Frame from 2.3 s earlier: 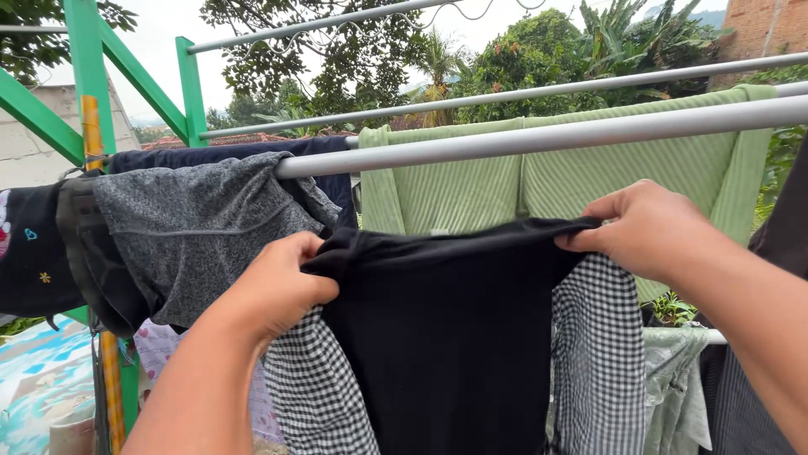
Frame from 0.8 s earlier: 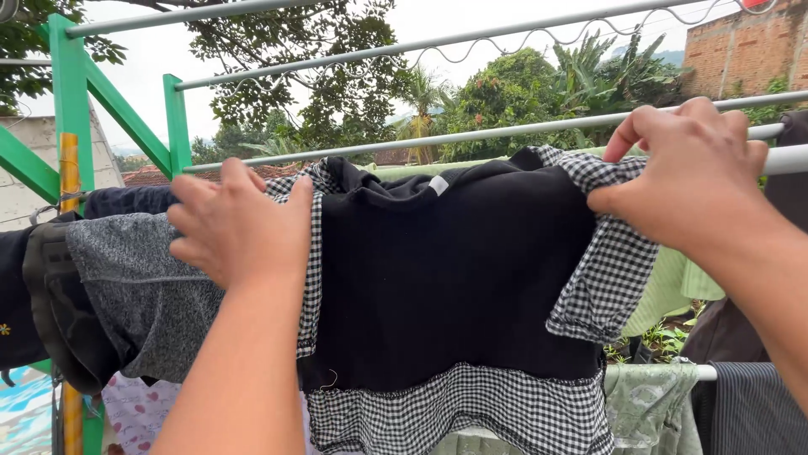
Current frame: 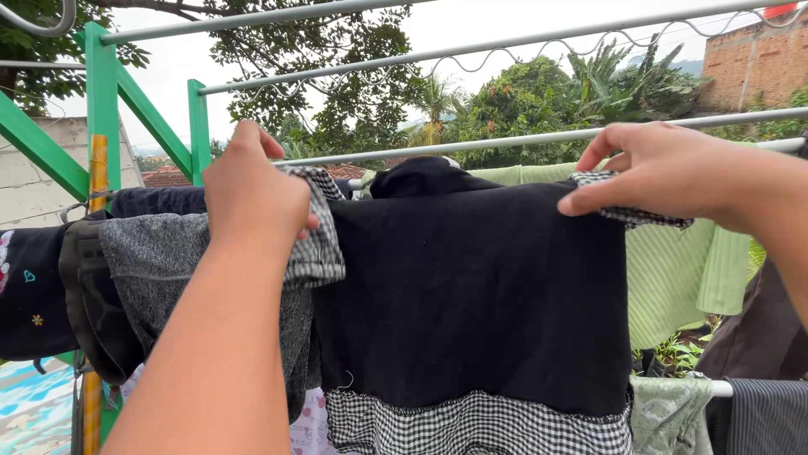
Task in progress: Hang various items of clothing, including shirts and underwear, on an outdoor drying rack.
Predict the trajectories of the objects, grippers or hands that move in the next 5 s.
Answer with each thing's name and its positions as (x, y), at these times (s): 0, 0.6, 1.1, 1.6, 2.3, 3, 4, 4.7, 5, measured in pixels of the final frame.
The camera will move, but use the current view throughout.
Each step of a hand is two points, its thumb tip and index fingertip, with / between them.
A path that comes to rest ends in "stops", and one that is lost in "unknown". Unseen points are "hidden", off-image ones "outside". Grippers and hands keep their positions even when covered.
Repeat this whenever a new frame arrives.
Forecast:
black shirt with gingham sleeves and hem: (467, 297) (478, 303) (480, 307) (469, 315) (457, 311) (491, 287) (497, 359) stops
left hand: (286, 198)/(276, 164) (344, 169)/(351, 163) (328, 202)/(306, 206) (322, 211)/(301, 214) (317, 247)/(304, 269) (331, 177)/(325, 183) (516, 291)/(508, 290) outside outside
right hand: (568, 210)/(592, 176) (602, 146)/(630, 142) (624, 158)/(637, 146) (601, 177)/(629, 181) (580, 234)/(605, 226) (624, 153)/(644, 160) (717, 290)/(713, 272) outside outside

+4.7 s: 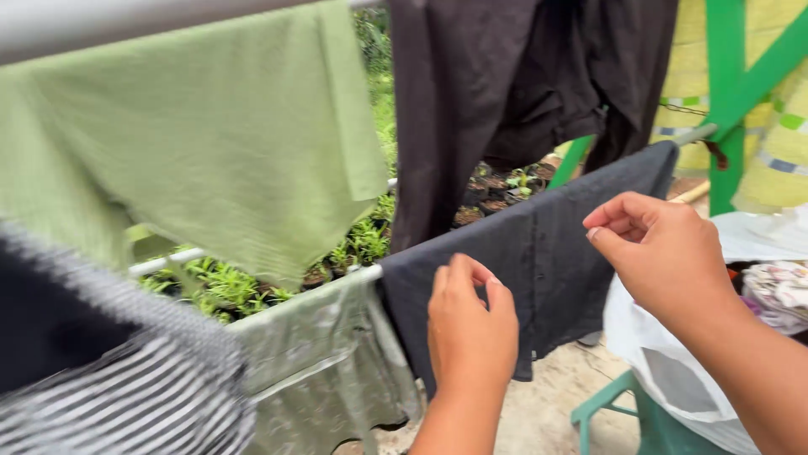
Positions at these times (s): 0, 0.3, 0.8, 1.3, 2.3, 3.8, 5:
white giraffe and lion print shorts: (776, 291) (776, 291) (776, 291) (783, 281) (658, 221) (335, 347) (306, 391)
left hand: (491, 278)/(479, 284) (597, 295)/(592, 297) (680, 304)/(672, 304) (708, 299)/(696, 299) (599, 207)/(624, 200) (329, 322)/(341, 313) (277, 256)/(344, 255)
right hand: (595, 234)/(595, 229) (683, 260)/(693, 255) (743, 326)/(759, 313) (772, 311)/(787, 316) (638, 210)/(624, 212) (366, 213)/(353, 235) (368, 239)/(378, 264)

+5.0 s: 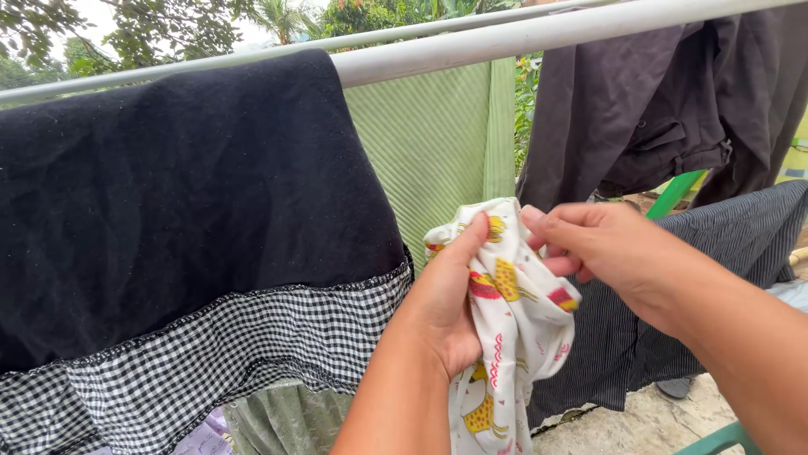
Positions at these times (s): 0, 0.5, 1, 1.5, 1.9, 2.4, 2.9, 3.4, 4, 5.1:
white giraffe and lion print shorts: (511, 322) (534, 314) (542, 333) (562, 340) (539, 319) (569, 317) (553, 289) (580, 251) (567, 283) (526, 133)
left hand: (478, 220)/(530, 226) (456, 213)/(468, 236) (536, 196)/(523, 220) (547, 280)/(515, 296) (450, 290)/(434, 261) (453, 249)/(463, 221) (462, 192)/(468, 188) (432, 175)/(443, 148) (414, 156)/(421, 151) (407, 34)/outside
right hand: (538, 221)/(534, 247) (626, 207)/(619, 210) (560, 254)/(552, 218) (570, 230)/(557, 233) (622, 204)/(610, 213) (622, 205)/(614, 188) (624, 207)/(602, 209) (625, 146)/(617, 133) (602, 173)/(582, 205) outside

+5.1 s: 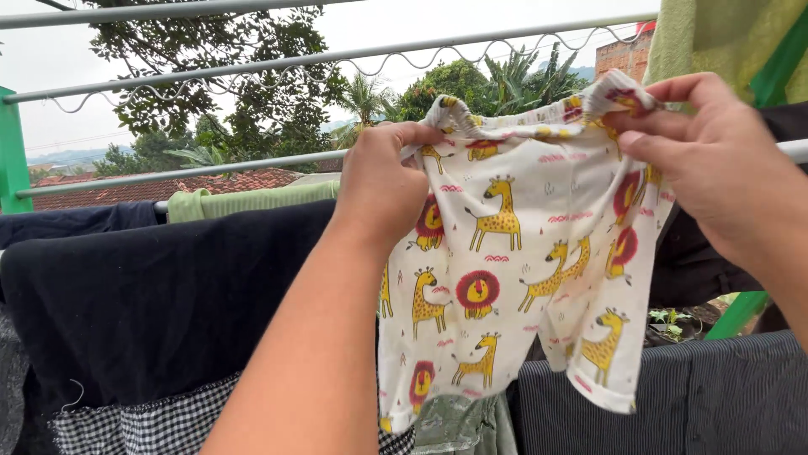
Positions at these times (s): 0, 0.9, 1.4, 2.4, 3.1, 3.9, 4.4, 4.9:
white giraffe and lion print shorts: (511, 253) (517, 254) (538, 262) (555, 245) (554, 237) stops
left hand: (410, 174)/(441, 141) (405, 182)/(359, 224) (403, 209)/(378, 214) (395, 197)/(389, 200) (508, 296)/(504, 278) outside outside outside
right hand: (627, 138)/(645, 102) (639, 180)/(680, 170) (665, 160)/(673, 161) (654, 152)/(662, 152) (702, 241)/(706, 229) outside outside outside

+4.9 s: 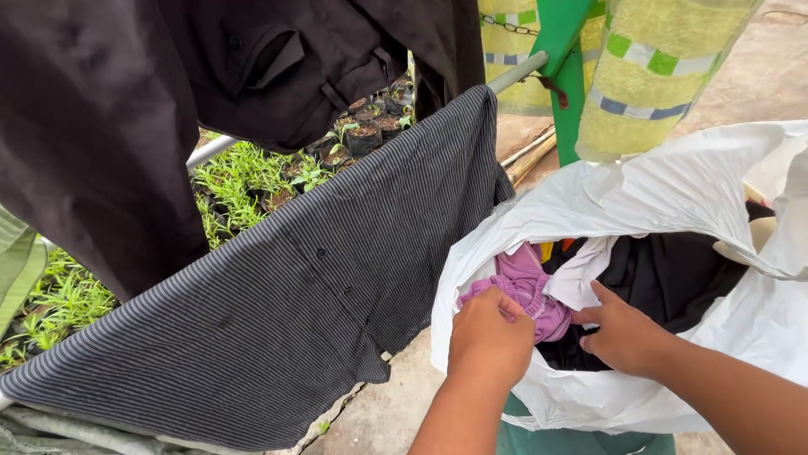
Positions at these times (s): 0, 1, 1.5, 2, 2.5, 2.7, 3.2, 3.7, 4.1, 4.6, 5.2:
small white undershirt: (581, 272) (499, 268) (429, 244) (297, 231) (213, 93) (147, 78) outside (197, 30) outside (129, 96) (129, 96)
left hand: (523, 322)/(515, 321) (507, 256)/(470, 238) (333, 172)/(316, 178) (87, 151)/(55, 167) outside unknown
right hand: (586, 344)/(576, 320) (477, 245)/(486, 198) (408, 152)/(443, 157) (383, 86)/(421, 85) outside unknown

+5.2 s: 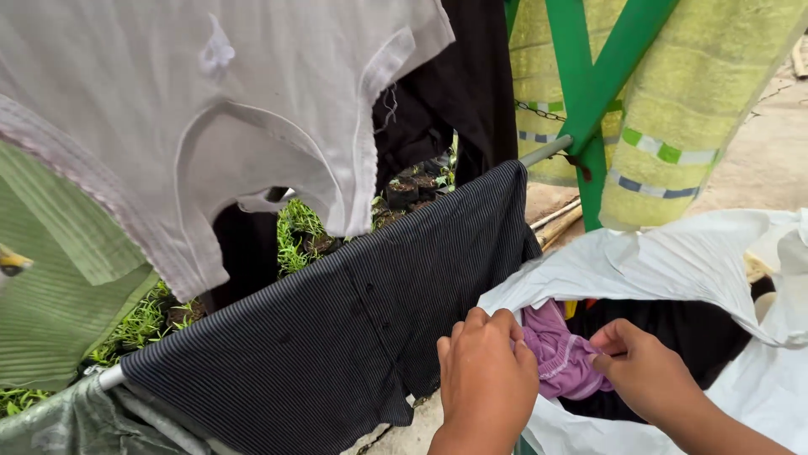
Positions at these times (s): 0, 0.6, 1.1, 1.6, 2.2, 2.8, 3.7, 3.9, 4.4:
small purple garment: (558, 354) (558, 354) (558, 354) (561, 348) (455, 413) outside hidden hidden hidden
left hand: (521, 346)/(515, 341) (583, 431)/(574, 405) (562, 423)/(555, 410) (551, 396)/(533, 360) (461, 308)/(464, 328) outside/(143, 429) unknown
right hand: (592, 359)/(598, 349) (648, 449)/(645, 399) (594, 432)/(551, 391) (568, 347)/(565, 346) (448, 286)/(462, 297) (125, 425)/outside unknown

